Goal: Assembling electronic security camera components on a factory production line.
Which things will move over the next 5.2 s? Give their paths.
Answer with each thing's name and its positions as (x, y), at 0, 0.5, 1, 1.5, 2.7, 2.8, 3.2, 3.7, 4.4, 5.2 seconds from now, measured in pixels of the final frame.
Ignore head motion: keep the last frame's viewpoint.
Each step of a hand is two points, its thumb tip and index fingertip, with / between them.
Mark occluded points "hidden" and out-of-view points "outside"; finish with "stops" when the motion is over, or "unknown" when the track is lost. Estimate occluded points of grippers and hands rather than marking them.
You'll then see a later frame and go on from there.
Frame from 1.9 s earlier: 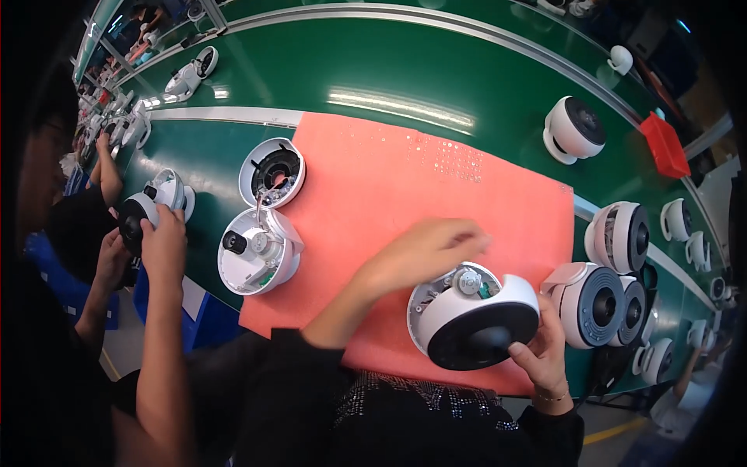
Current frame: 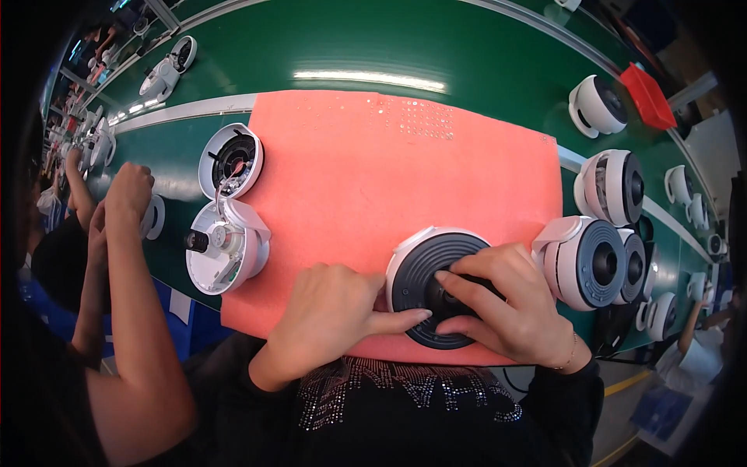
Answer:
white dome security camera: (439, 286) (445, 297) (564, 263) hidden (568, 1) (561, 13) (535, 22) (574, 86) stops
white dome security camera: (166, 71) (166, 71) (166, 71) (166, 71) (166, 71) (166, 71) (166, 71) (224, 40) outside (465, 272)
left hand: (410, 320)/(369, 302) (426, 315)/(419, 271) (439, 264)/(392, 150) (252, 53)/(329, 0) (502, 35)/(460, 14) (510, 41)/(461, 24) outside (203, 46)/(200, 58) outside (481, 225)/(472, 232)
right hand: (451, 327)/(446, 286) (469, 266)/(453, 238) (463, 207)/(489, 138) (448, 88)/outside (522, 33)/(514, 40) (526, 40)/(518, 50) (513, 57)/(515, 81) (466, 68)/(473, 58) (493, 87)/(492, 18) (541, 300)/(538, 242)

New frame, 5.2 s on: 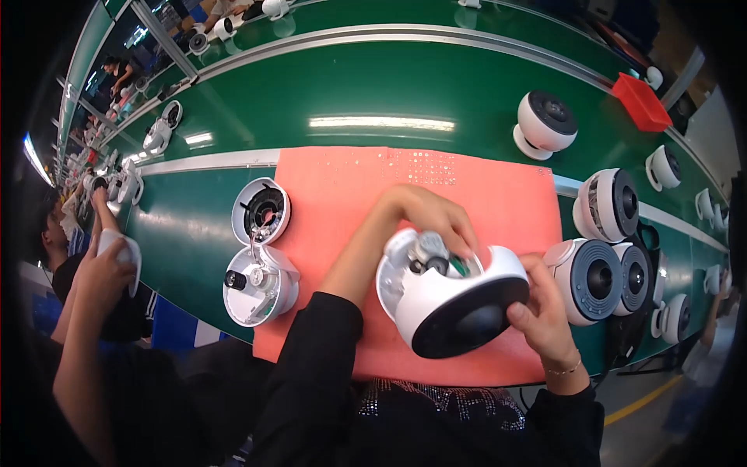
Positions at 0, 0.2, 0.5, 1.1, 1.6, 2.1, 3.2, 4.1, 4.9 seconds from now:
white dome security camera: (451, 292) (446, 306) (435, 311) (428, 299) (428, 297) (424, 296) (424, 284) (522, 120) (564, 98)
left hand: (468, 258)/(464, 264) (465, 252)/(466, 261) (371, 262)/(376, 260) (392, 341)/(384, 297) (405, 341)/(390, 299) (396, 320)/(371, 308) (409, 324)/(399, 259) (420, 148)/(415, 114) (537, 81)/(521, 85)
right hand: (504, 308)/(505, 267) (489, 286)/(475, 270) (467, 314)/(470, 271) (453, 307)/(459, 271) (446, 305)/(455, 271) (443, 271)/(465, 273) (429, 297)/(442, 248) (564, 192)/(560, 95) (558, 120)/(566, 114)

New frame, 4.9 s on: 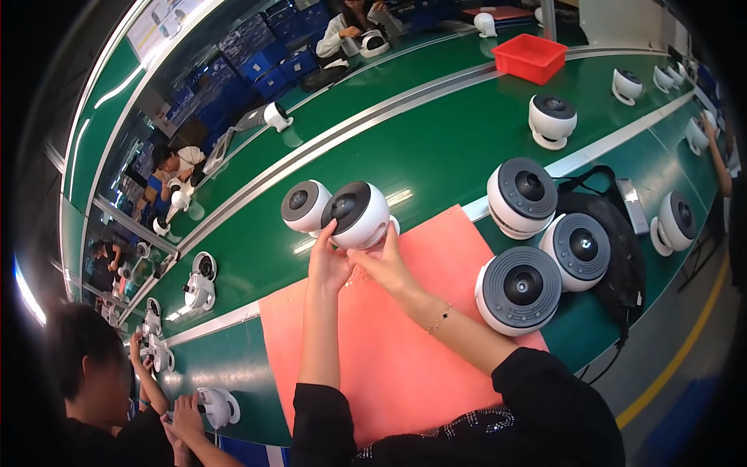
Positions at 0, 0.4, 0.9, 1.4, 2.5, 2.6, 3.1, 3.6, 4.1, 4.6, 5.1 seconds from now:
white dome security camera: (358, 216) (433, 157) stops
white dome security camera: (517, 291) (517, 291) (517, 291) (517, 291) (515, 276) (502, 277) (455, 298) (471, 313) (470, 326) (473, 329) (478, 331)
left hand: (332, 222)/(342, 217) (401, 175)/(397, 175) (382, 207)/(381, 195) (390, 232)/(397, 231) (496, 302)/(476, 232) (482, 301)/(463, 231) (425, 327)/(415, 255) (407, 330)/(403, 299) (413, 361)/(415, 328) (421, 362)/(419, 328) (427, 364)/(416, 341)
right hand: (351, 245)/(381, 214) (376, 239)/(402, 202) (366, 269)/(380, 230) (366, 286)/(367, 253) (495, 277)/(489, 241) (499, 276)/(493, 230) (445, 313)/(430, 263) (451, 331)/(436, 300) (450, 362)/(446, 307) (455, 361)/(454, 325) (463, 360)/(469, 316)

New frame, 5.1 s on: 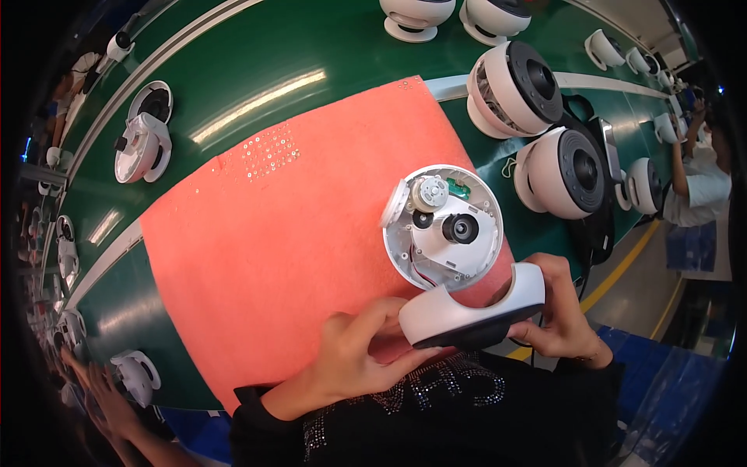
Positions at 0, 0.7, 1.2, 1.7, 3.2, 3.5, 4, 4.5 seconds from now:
white dome security camera: (455, 257) (472, 289) (491, 305) (503, 289) (436, 229) (438, 229) (458, 235) (237, 255)
left hand: (433, 349)/(412, 312) (450, 391)/(426, 350) (451, 391)/(423, 300) (513, 375)/(485, 330) (432, 270)/(399, 285) (441, 270)/(405, 295) (459, 276)/(418, 224) (283, 339)/(195, 201)
right hand: (502, 340)/(517, 262) (509, 398)/(553, 262) (530, 462)/(618, 373) (603, 264)/(559, 258) (443, 185)/(461, 166) (467, 263)/(445, 232) (480, 203)/(456, 172) (318, 342)/(248, 74)

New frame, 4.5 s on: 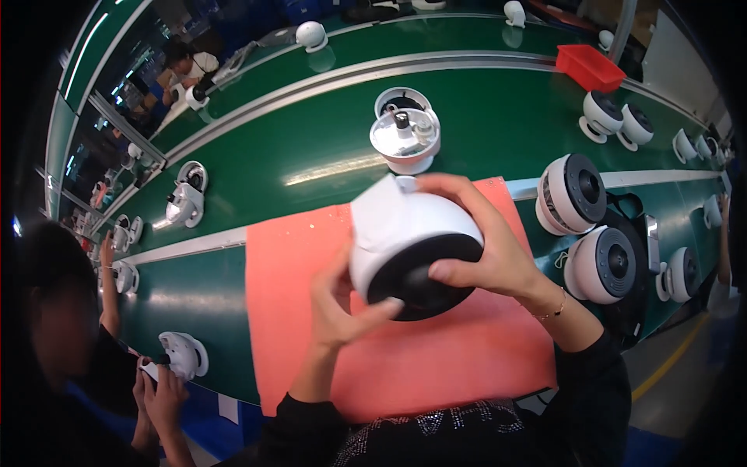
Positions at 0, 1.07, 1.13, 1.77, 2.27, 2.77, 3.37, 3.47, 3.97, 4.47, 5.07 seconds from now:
white dome security camera: (416, 248) (319, 161) (327, 151) (515, 125) stops
white dome security camera: (405, 131) (405, 131) (405, 131) (366, 114) (310, 308) (314, 310) (320, 287) (330, 278) (357, 255) (351, 257) (360, 262)
left hand: (397, 303)/(369, 227) (268, 167)/(307, 153) (275, 157)/(312, 147) (261, 189)/(296, 186) (255, 318)/(293, 301) (277, 367)/(299, 318) (333, 322)/(326, 303) (339, 310)/(327, 293) (354, 279)/(331, 274) (353, 280)/(330, 275) (356, 280)/(337, 280)
right hand: (432, 282)/(421, 185) (429, 150)/(447, 118) (468, 125)/(494, 111) (444, 140)/(435, 128) (416, 281)/(399, 259) (318, 394)/(284, 359) (377, 298)/(384, 270) (381, 283)/(388, 261) (397, 239)/(418, 250) (376, 298)/(364, 263) (387, 258)/(392, 233)

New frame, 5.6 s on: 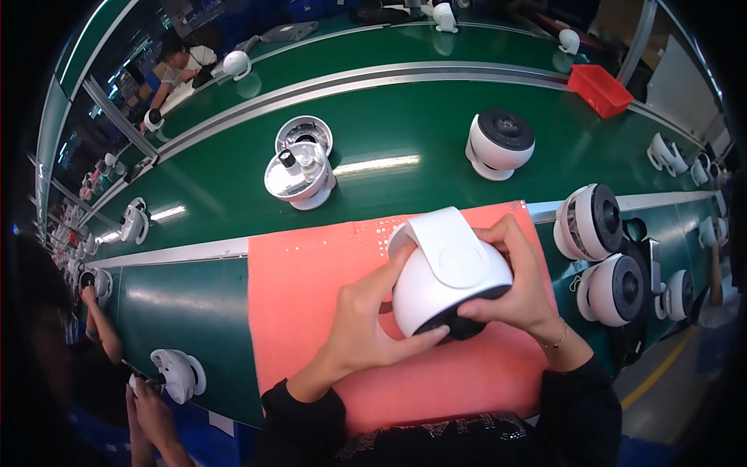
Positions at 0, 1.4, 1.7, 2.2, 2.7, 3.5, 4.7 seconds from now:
white dome security camera: (451, 274) (476, 127) (475, 143) stops
white dome security camera: (300, 165) (361, 144) (327, 146) (383, 208) (413, 342) (407, 360) (418, 354)
left hand: (440, 329)/(416, 238) (334, 157)/(334, 157) (283, 156)/(295, 159) (290, 178)/(315, 177) (430, 308)/(432, 314) (399, 393)/(368, 370) (402, 379)/(364, 368)
right hand: (451, 316)/(475, 237) (470, 146)/(468, 156) (450, 168)/(442, 164) (482, 233)/(471, 225) (489, 358)/(487, 333) (447, 366)/(456, 344) (446, 401)/(410, 380)

